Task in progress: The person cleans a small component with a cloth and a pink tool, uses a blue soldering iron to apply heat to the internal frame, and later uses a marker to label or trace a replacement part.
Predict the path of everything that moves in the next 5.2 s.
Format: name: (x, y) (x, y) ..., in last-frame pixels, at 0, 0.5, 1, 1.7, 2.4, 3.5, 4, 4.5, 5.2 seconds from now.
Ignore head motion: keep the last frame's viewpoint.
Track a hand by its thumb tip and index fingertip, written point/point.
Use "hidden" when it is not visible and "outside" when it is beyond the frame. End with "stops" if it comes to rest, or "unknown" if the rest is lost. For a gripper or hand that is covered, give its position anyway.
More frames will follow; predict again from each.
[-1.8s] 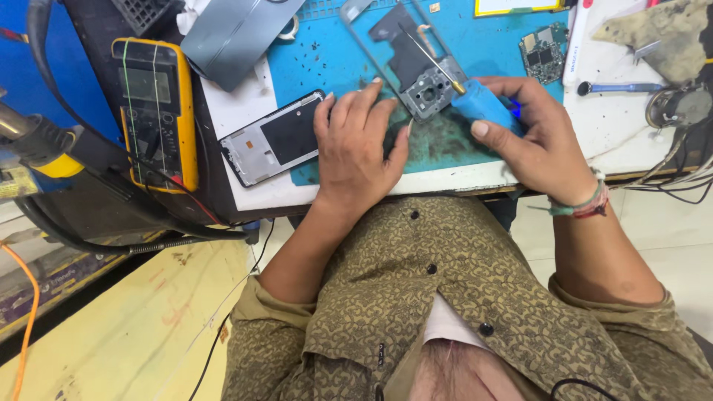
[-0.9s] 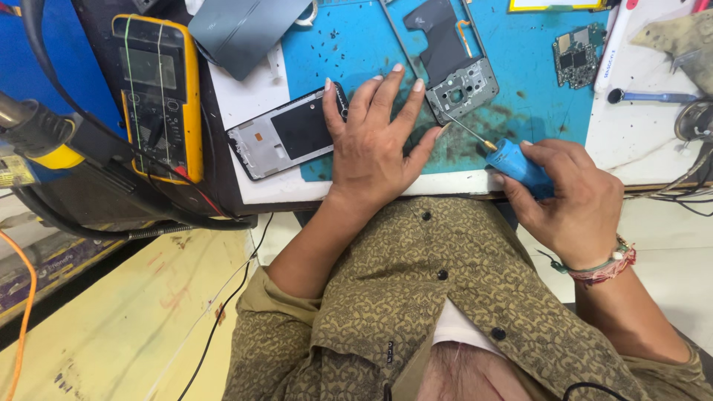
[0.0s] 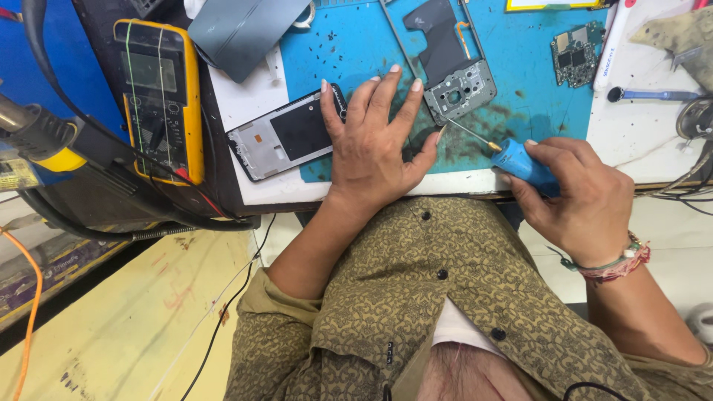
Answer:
grey phone midframe: (441, 47) (441, 47) (426, 54) (317, 182) (359, 159) (436, 29) stops
blue soldering-iron-style tool: (526, 167) (524, 167) (524, 166) (410, 224) (452, 218) (533, 139) (532, 134) (531, 132) (551, 129)
left hand: (437, 137)/(415, 86) (437, 138)/(415, 87) (426, 143)/(405, 92) (337, 236)/(311, 207) (377, 220)/(344, 176) (424, 132)/(406, 57) (420, 134)/(408, 53) stops
right hand: (510, 179)/(531, 148) (507, 179)/(527, 146) (513, 181)/(530, 148) (409, 243)/(406, 217) (448, 239)/(448, 209) (519, 163)/(529, 122) (524, 158)/(526, 116) (526, 156)/(525, 115) (543, 154)/(547, 110)

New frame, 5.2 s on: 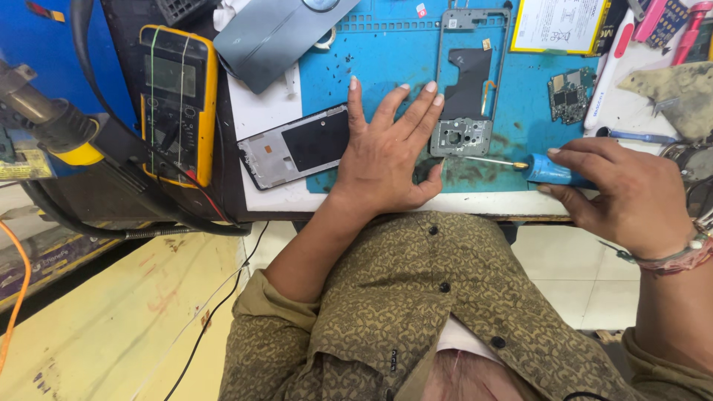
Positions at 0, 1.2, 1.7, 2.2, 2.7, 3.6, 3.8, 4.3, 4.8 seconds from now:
grey phone midframe: (469, 82) (469, 83) (469, 83) (467, 82) (467, 82) (465, 82) (459, 90) (461, 93) (463, 102)
blue soldering-iron-style tool: (557, 172) (588, 175) (597, 175) (586, 181) (548, 230) (548, 171) (547, 178) (514, 188) (525, 165)
left hand: (437, 169)/(436, 96) (438, 167)/(436, 95) (437, 168)/(435, 96) (456, 180)/(457, 120) (428, 217)/(433, 214) (450, 157)/(432, 85) (426, 156)/(414, 94) (420, 173)/(405, 144) (418, 172)/(407, 143)
right hand: (549, 192)/(554, 155) (574, 192)/(594, 161) (591, 185)/(597, 157) (577, 195)/(590, 160) (541, 248)/(546, 208) (525, 182)/(557, 158) (522, 189)/(554, 161) (497, 201)/(512, 173) (530, 182)/(520, 153)

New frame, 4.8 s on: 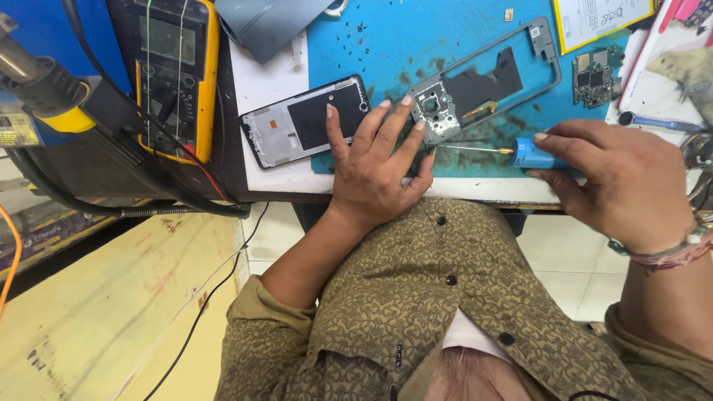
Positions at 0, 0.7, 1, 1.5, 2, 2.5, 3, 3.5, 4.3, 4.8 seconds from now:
grey phone midframe: (483, 85) (488, 89) (490, 90) (490, 98) (493, 100) (497, 102) (495, 101) (496, 116) (505, 118) (485, 118)
blue soldering-iron-style tool: (544, 155) (549, 146) (548, 150) (534, 144) (530, 152) (597, 173) (645, 165) (667, 143) outside outside
metal tweezers: hidden hidden hidden hidden hidden hidden hidden hidden outside (524, 79)
left hand: (429, 159)/(418, 128) (428, 160)/(420, 127) (428, 160)/(421, 127) (431, 155)/(397, 81) (435, 155)/(390, 74) (441, 160)/(406, 78) (440, 155)/(408, 80) (436, 161)/(415, 88) (439, 151)/(422, 118) (445, 153)/(427, 106)
right hand: (548, 173)/(540, 142) (560, 167)/(550, 136) (553, 171)/(546, 139) (530, 166)/(531, 133) (519, 175)/(525, 142) (572, 178)/(609, 153) (619, 166)/(666, 156) (647, 7)/outside (660, 4)/outside (483, 78)/(478, 56)

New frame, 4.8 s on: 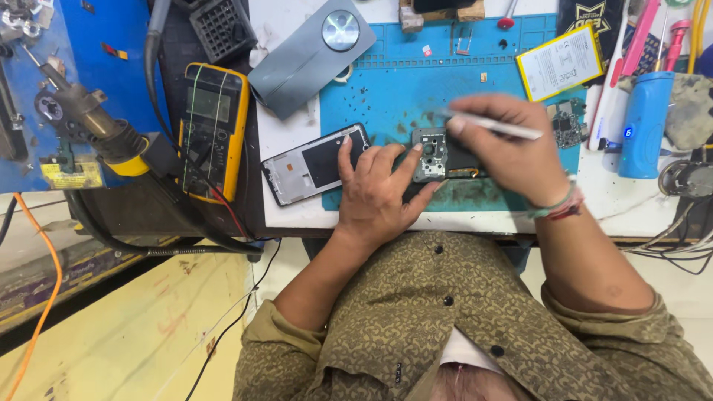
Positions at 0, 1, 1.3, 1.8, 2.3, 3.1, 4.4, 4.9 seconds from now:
grey phone midframe: (462, 155) (460, 152) (472, 153) (472, 153) (474, 152) (471, 148) (476, 146) (479, 148)
metal tweezers: (492, 124) (512, 141) (580, 147) (577, 199) (512, 211) hidden (555, 151) (583, 203)
left hand: (435, 187)/(416, 148) (432, 184)/(413, 148) (430, 185)/(413, 152) (435, 185)/(414, 150) (440, 190)/(419, 141) (436, 219)/(425, 211) (441, 178)/(421, 142) (442, 178)/(421, 142)
right hand: (458, 124)/(454, 107) (487, 129)/(492, 118) (555, 127)/(562, 122) (550, 171)/(557, 183) (490, 199)/(496, 191) (495, 125)/(504, 88) (534, 140)/(539, 133) (561, 176)/(569, 175)

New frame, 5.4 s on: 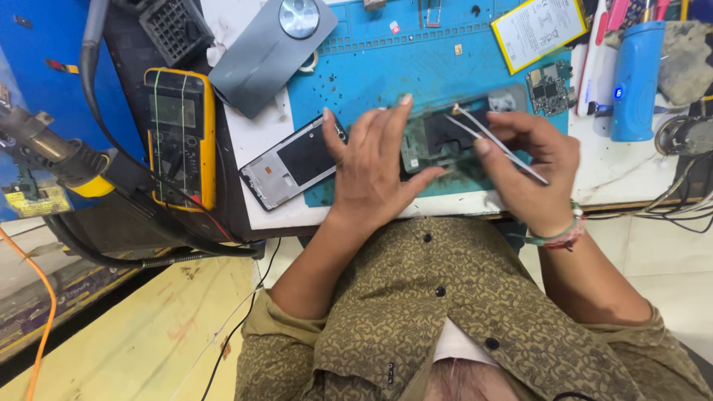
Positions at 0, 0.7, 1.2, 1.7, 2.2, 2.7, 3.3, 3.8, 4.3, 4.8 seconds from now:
grey phone midframe: (465, 130) (456, 126) (459, 127) (463, 125) (466, 129) (464, 128) (468, 131) (452, 135) (455, 121) (451, 125)
metal tweezers: (498, 145) (443, 147) (562, 107) (428, 146) (569, 104) (573, 128) (568, 104) (564, 84) stops
pink utility knife: (618, 14) (618, 14) (618, 14) (618, 14) (618, 14) (618, 14) (618, 14) (618, 14) (570, 73) (527, 126)
left hand: (443, 173)/(399, 96) (435, 176)/(380, 107) (435, 174)/(386, 108) (433, 176)/(386, 110) (435, 172)/(402, 116) (434, 171)/(401, 114) (439, 180)/(406, 122) (406, 153)/(427, 60) (457, 184)/(456, 167) (452, 182)/(449, 171)
right hand: (482, 142)/(490, 125) (428, 148)/(434, 133) (546, 103)/(550, 94) (421, 148)/(423, 134) (556, 100)/(559, 102) (550, 110)/(556, 118) (681, 123)/(708, 107) (530, 118)/(549, 81) unknown

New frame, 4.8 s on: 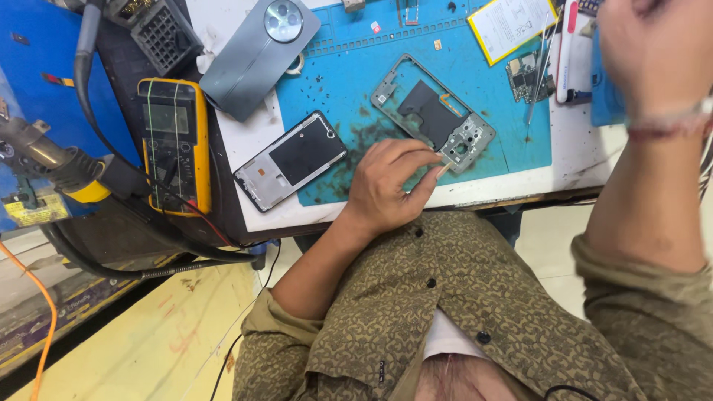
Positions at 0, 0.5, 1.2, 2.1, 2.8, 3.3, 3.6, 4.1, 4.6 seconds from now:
grey phone midframe: (432, 114) (433, 105) (433, 105) (435, 102) (393, 75) (386, 75) (389, 77) (402, 83) (384, 88)
pink utility knife: (504, 110) (469, 157) (474, 165) (502, 148) (504, 145) (480, 128) (479, 128) (481, 128) (490, 140)
left hand: (438, 171)/(434, 160) (420, 162)/(426, 151) (428, 178)/(425, 171) (402, 163)/(410, 160) (410, 123)/(399, 120) (404, 118)/(395, 122) (404, 118)/(397, 117) (407, 121)/(396, 122) (409, 121)/(390, 137)
right hand: (623, 19)/(620, 25) (472, 165)/(489, 145) (483, 176)/(493, 156) (449, 158)/(488, 115) (476, 135)/(479, 114) (442, 124)/(442, 113) (443, 123)/(443, 115) (445, 121)/(443, 118) (455, 120)/(456, 115)

